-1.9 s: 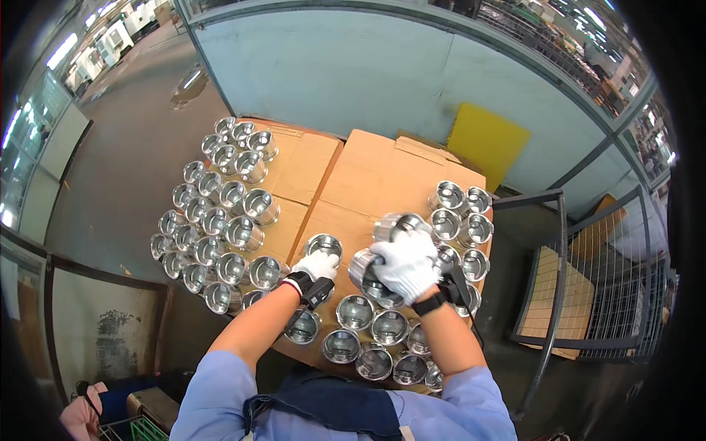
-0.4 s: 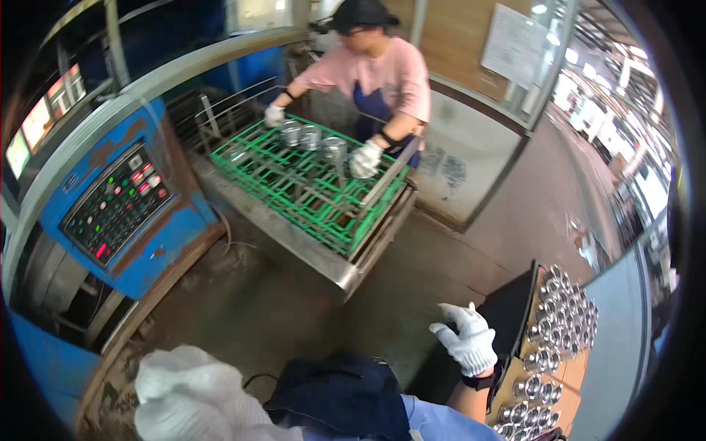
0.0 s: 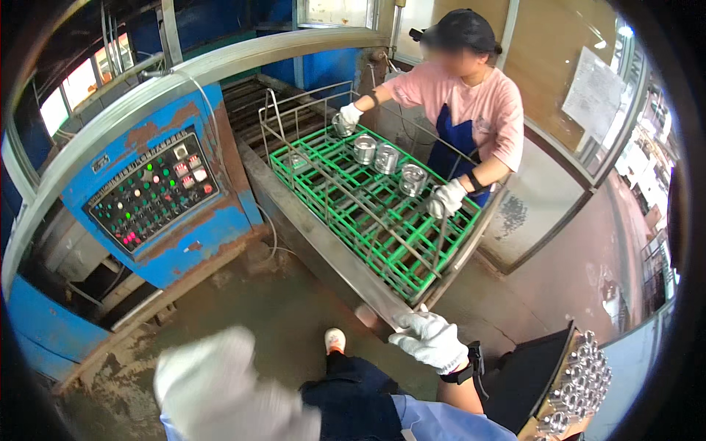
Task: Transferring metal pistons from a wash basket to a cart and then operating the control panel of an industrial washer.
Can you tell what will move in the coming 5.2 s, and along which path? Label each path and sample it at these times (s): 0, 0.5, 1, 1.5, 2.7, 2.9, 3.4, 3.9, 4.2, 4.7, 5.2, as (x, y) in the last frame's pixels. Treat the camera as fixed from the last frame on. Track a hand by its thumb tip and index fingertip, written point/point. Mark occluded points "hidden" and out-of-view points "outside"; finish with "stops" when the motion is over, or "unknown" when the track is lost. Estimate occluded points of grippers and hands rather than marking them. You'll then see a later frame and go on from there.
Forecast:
shiny metal piston: (295, 161) hidden hidden hidden outside outside outside outside outside hidden hidden
left hand: (280, 361)/(286, 346) (319, 160)/(306, 147) (307, 157)/(298, 152) (299, 176)/(297, 171) (333, 299)/(344, 291) (309, 298)/(312, 298) (369, 338)/(359, 340) (430, 384)/(413, 370) (442, 426)/(431, 416) (473, 417)/(474, 406) (512, 385)/(514, 379)
right hand: (395, 339)/(397, 320) (347, 242)/(355, 210) (347, 225)/(352, 226) (344, 235)/(347, 235) outside outside outside outside outside unknown

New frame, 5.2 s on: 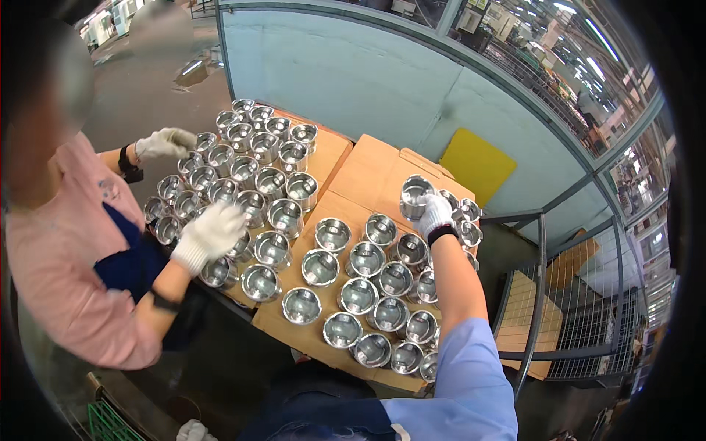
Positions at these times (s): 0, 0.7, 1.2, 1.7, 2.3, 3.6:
shiny metal piston: (417, 197) (409, 214) (429, 260) hidden hidden hidden
left hand: (207, 434)/(200, 423) outside outside outside unknown
right hand: (420, 199)/(422, 188) (408, 215)/(415, 215) (363, 327)/(354, 296) outside outside unknown

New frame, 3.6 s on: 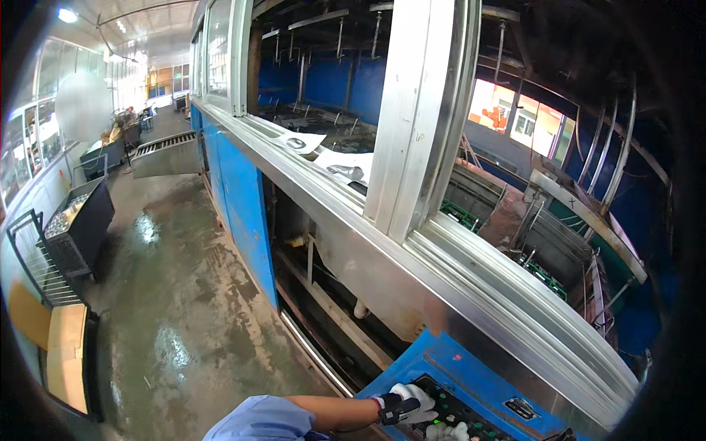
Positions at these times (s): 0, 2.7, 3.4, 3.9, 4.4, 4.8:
left hand: (429, 417)/(414, 408) (416, 400)/(410, 400) (416, 403)/(409, 404) (414, 403)/(408, 404) (416, 404)/(405, 407) (407, 406)/(397, 407)
right hand: (440, 432)/(440, 419) (441, 420)/(433, 411) (442, 417)/(433, 409) (442, 416)/(433, 409) (437, 420)/(430, 410) (432, 422)/(428, 410)

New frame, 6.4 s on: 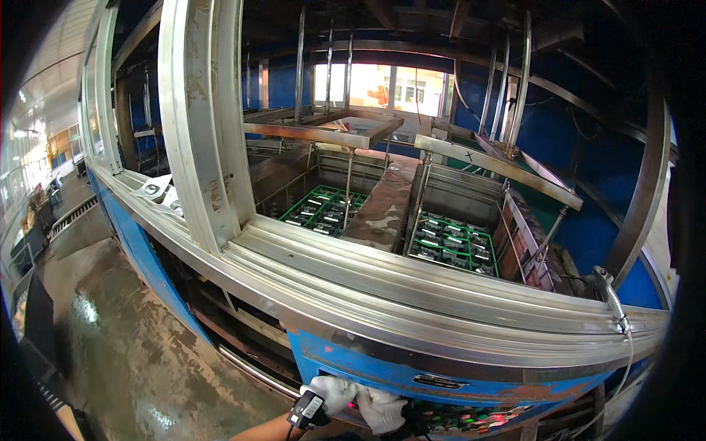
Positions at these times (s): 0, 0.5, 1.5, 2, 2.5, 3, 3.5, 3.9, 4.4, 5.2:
left hand: (356, 386)/(346, 391) (358, 387)/(345, 392) (363, 383)/(364, 379) (360, 380)/(352, 385) (351, 380)/(354, 380) (350, 382)/(357, 380) (354, 387)/(355, 387) (357, 384)/(361, 384) (348, 388)/(339, 404) (351, 387)/(355, 387)
right hand: (362, 390)/(370, 379) (366, 414)/(365, 410) (552, 301)/(561, 285) (546, 299)/(556, 281) (548, 299)/(557, 283) stops

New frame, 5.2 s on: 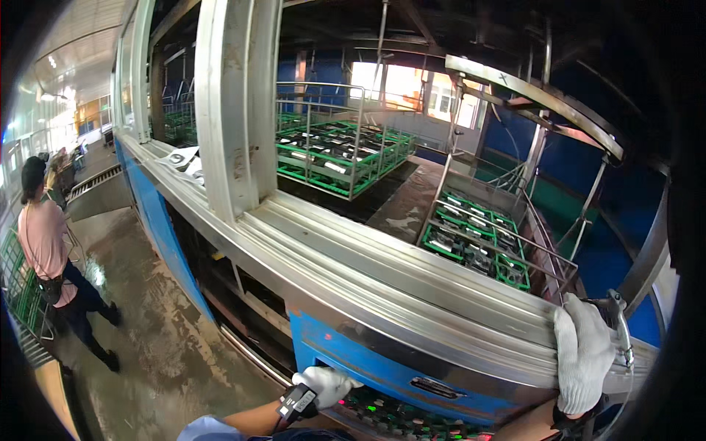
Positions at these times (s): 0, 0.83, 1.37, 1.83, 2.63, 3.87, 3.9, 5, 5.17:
left hand: (347, 383)/(351, 384) (345, 384)/(345, 385) (348, 383)/(349, 383) (349, 382)/(352, 383) (355, 379)/(366, 397) (354, 390)/(360, 396) (353, 391)/(360, 396) (350, 379)/(359, 385) (349, 378)/(358, 385)
right hand: (565, 319)/(574, 305) (561, 321)/(573, 305) (561, 320)/(573, 305) (561, 320)/(573, 304) (564, 320)/(576, 305) (557, 317)/(571, 299) (558, 317)/(571, 299) (547, 312)/(561, 296) (546, 310)/(559, 294)

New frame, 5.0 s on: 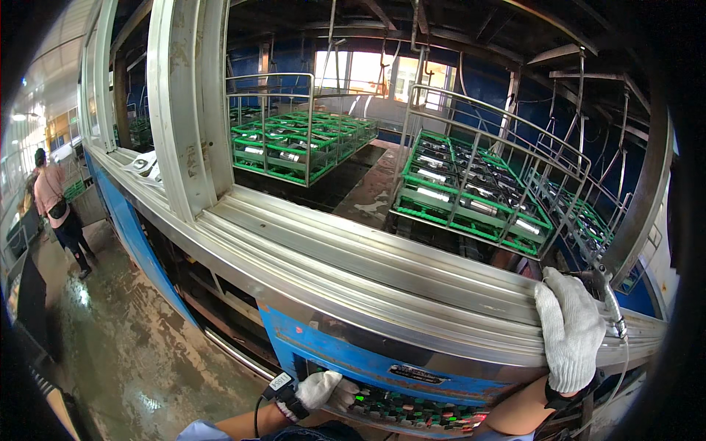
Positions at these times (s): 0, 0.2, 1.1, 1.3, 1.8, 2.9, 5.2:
left hand: (340, 377)/(351, 382) (339, 376)/(350, 382) (344, 379)/(352, 387) (346, 382)/(355, 393) (349, 388)/(353, 390) (351, 389)/(363, 389) (375, 386)/(372, 396)
right hand: (545, 295)/(558, 277) (544, 293)/(556, 274) (549, 297)/(562, 280) (554, 301)/(568, 283) (554, 300)/(567, 282) (565, 300)/(573, 284) (573, 292)/(574, 276)

